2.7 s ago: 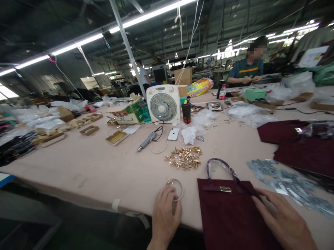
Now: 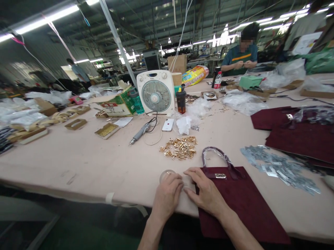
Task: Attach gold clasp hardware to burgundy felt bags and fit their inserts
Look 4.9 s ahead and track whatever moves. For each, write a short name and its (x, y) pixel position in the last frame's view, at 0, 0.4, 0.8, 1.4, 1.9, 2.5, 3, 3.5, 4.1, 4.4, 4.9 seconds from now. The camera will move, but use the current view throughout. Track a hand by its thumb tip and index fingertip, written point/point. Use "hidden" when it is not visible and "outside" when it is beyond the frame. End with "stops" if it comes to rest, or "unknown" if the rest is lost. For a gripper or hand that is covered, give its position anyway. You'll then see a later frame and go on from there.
thin roll of tape: (169, 181) (168, 180) (169, 180) (166, 181) (150, 153) stops
gold twist clasp: (168, 175) (168, 175) (168, 175) (168, 175) (170, 176) (188, 193) (212, 181) (241, 167) (241, 171) stops
left hand: (181, 184)/(185, 185) (180, 185)/(186, 182) (180, 184)/(186, 183) (178, 189)/(175, 167) (171, 179)/(172, 177) (189, 198)/(190, 196) (158, 159)/(155, 157) (250, 171)/(244, 164) (249, 177)/(249, 171) stops
right hand: (188, 187)/(183, 174) (184, 185)/(181, 183) (185, 184)/(183, 184) (200, 170)/(200, 168) (203, 167)/(203, 165) (207, 167)/(205, 167) (241, 163)/(238, 162) (262, 166)/(259, 167) (254, 166)/(247, 161) (251, 167)/(244, 160) (247, 168)/(243, 166)

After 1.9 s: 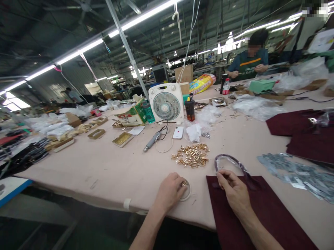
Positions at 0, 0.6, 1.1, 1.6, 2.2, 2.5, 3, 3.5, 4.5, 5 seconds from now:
gold twist clasp: (184, 184) (203, 202) (228, 190) (259, 175) (260, 181) (260, 182) (258, 182) (263, 186) (260, 184) (259, 186)
left hand: (185, 186)/(186, 185) (205, 207)/(205, 205) (172, 166)/(168, 164) (268, 180)/(261, 173) (269, 187)/(268, 181) (269, 186)/(270, 180) (267, 186)/(268, 180) (271, 192)/(264, 175) (271, 191)/(251, 170) (264, 190)/(256, 171)
right hand: (218, 175)/(218, 174) (221, 174)/(220, 175) (258, 171)/(255, 171) (282, 176)/(280, 176) (274, 176)/(266, 170) (271, 176)/(262, 169) (266, 178)/(262, 175) (271, 181)/(263, 171) (270, 180)/(256, 178) (265, 181)/(256, 182)

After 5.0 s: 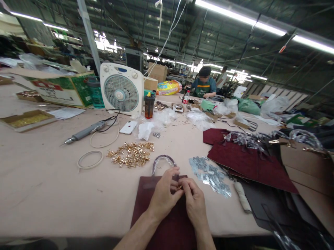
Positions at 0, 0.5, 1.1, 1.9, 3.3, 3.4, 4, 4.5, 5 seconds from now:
gold twist clasp: (180, 187) (190, 189) (191, 188) (186, 183) (184, 185) (184, 186) (186, 186) stops
left hand: (182, 190)/(180, 173) (186, 195)/(193, 184) (190, 195)/(192, 185) (184, 186)/(186, 180) (185, 186)/(188, 185) (185, 186)/(188, 186) (185, 189)/(190, 183) (187, 193)/(192, 186) (187, 190)/(190, 185)
right hand: (184, 182)/(178, 183) (195, 180)/(188, 182) (195, 183)/(189, 182) (190, 186)/(190, 181) (188, 188)/(187, 188) (189, 189)/(187, 190) (191, 186)/(188, 185) (193, 186)/(189, 191) (201, 184)/(189, 180)

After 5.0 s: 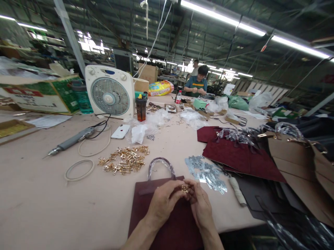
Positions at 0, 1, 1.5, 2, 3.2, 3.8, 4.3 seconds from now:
burgundy felt bag with handles: (169, 220) (160, 222) (164, 218) (164, 219) (162, 221) (161, 219) (161, 219)
gold twist clasp: (185, 189) (178, 192) (180, 190) (180, 191) (176, 190) (171, 186) (169, 186)
left hand: (183, 192)/(186, 186) (151, 199)/(146, 179) (158, 200)/(150, 193) (152, 188)/(149, 186) (144, 184)/(157, 182) (146, 184)/(161, 181) (147, 183)/(160, 179)
right hand: (197, 184)/(185, 181) (180, 191)/(179, 188) (183, 187)/(181, 185) (183, 188)/(181, 186) (178, 186)/(176, 183) (174, 181)/(173, 179) (173, 185)/(172, 181)

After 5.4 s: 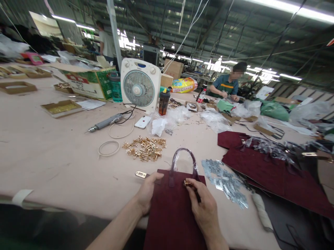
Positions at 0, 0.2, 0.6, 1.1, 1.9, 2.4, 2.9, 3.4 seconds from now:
burgundy felt bag with handles: (176, 212) (176, 211) (177, 213) (178, 214) (178, 213) (179, 213) (180, 204) (178, 203)
left hand: (166, 176)/(177, 174) (166, 176)/(176, 170) (168, 179)/(178, 172) (168, 177)/(179, 176) (167, 178)/(178, 181) (169, 178)/(178, 179) (167, 174)/(177, 178) (162, 168)/(180, 182)
right hand: (191, 188)/(187, 181) (190, 190)/(186, 181) (188, 191)/(184, 183) (188, 190)/(184, 180) (186, 189)/(183, 181) (191, 198)/(183, 180) (186, 199)/(186, 183) unknown

